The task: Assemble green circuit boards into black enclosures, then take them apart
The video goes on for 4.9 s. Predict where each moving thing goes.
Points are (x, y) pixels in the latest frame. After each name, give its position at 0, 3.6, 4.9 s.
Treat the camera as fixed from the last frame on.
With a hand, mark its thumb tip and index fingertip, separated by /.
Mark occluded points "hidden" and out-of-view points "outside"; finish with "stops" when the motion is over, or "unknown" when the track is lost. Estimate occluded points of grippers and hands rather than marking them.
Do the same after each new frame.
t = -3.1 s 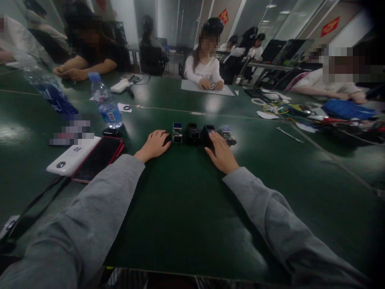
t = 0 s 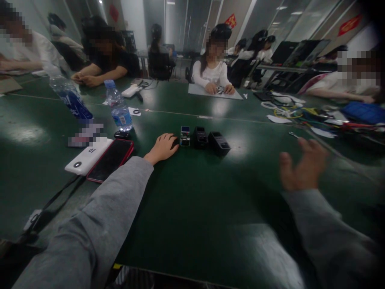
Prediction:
black plastic enclosure: (220, 144) (291, 189) (193, 162)
right hand: (261, 154)/(275, 136) (288, 199)/(299, 186) (208, 144)/(213, 137)

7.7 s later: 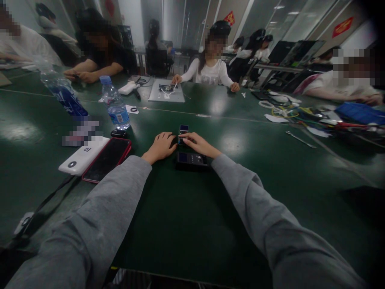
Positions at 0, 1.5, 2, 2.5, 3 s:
green circuit board with small display: (183, 134) (196, 137) (197, 138) (201, 137) (203, 136)
right hand: (184, 141)/(180, 137) (201, 140)/(200, 136) (200, 140)/(202, 137) (208, 136)/(205, 135) (205, 137)/(209, 132)

